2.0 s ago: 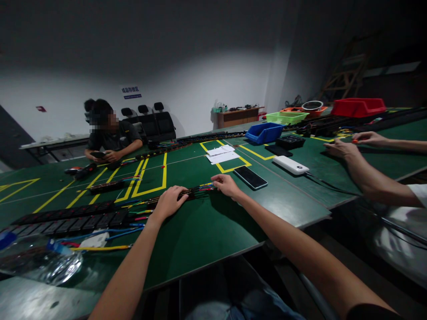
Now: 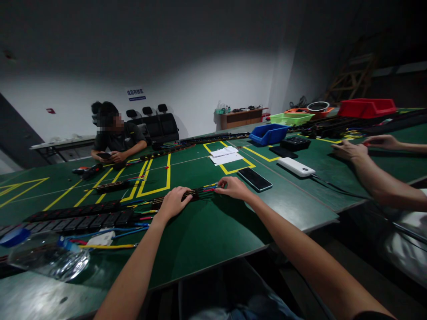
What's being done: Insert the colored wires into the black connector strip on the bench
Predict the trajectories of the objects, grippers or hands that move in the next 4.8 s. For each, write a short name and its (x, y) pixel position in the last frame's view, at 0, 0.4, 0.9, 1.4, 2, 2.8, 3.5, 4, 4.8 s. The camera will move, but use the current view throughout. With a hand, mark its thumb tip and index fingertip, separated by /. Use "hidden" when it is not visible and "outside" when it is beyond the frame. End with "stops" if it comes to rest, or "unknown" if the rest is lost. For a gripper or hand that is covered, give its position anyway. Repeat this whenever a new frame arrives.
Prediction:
right hand: (216, 190)/(219, 188) (216, 192)/(219, 188) (215, 189)/(220, 190) (213, 187)/(220, 190) (214, 187)/(217, 188) (216, 185)/(218, 192) (219, 182)/(220, 188) (220, 180)/(220, 185) (220, 184)/(220, 187)

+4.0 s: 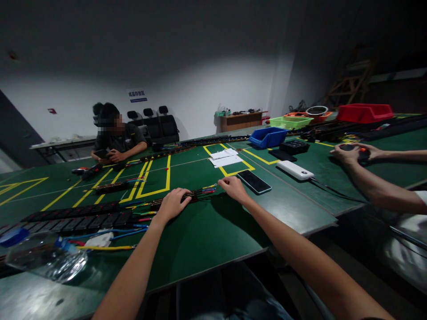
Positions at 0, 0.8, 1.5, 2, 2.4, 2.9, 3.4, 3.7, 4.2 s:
right hand: (219, 182)/(219, 187) (220, 186)/(219, 189) (219, 190)/(219, 193) (217, 188)/(219, 193) stops

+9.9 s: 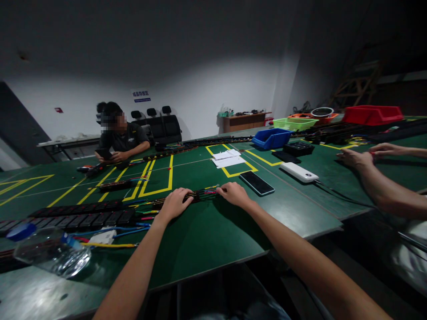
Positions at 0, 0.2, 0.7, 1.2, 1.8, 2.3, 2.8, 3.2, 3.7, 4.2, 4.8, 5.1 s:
right hand: (217, 189)/(223, 197) (218, 188)/(222, 194) (218, 183)/(223, 192) (217, 186)/(223, 196) (218, 186)/(221, 193) (219, 184)/(223, 194) (219, 187)/(219, 188) (218, 189)/(219, 188) (217, 190)/(218, 189) (218, 190)/(218, 190) (218, 190)/(218, 191) (218, 187)/(219, 185)

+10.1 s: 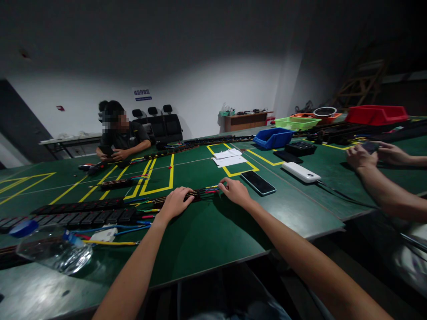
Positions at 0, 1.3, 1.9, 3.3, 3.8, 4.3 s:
right hand: (219, 185)/(221, 186) (218, 187)/(222, 194) (218, 188)/(219, 189) (222, 181)/(223, 190) (221, 181)/(220, 186) (223, 180)/(223, 191)

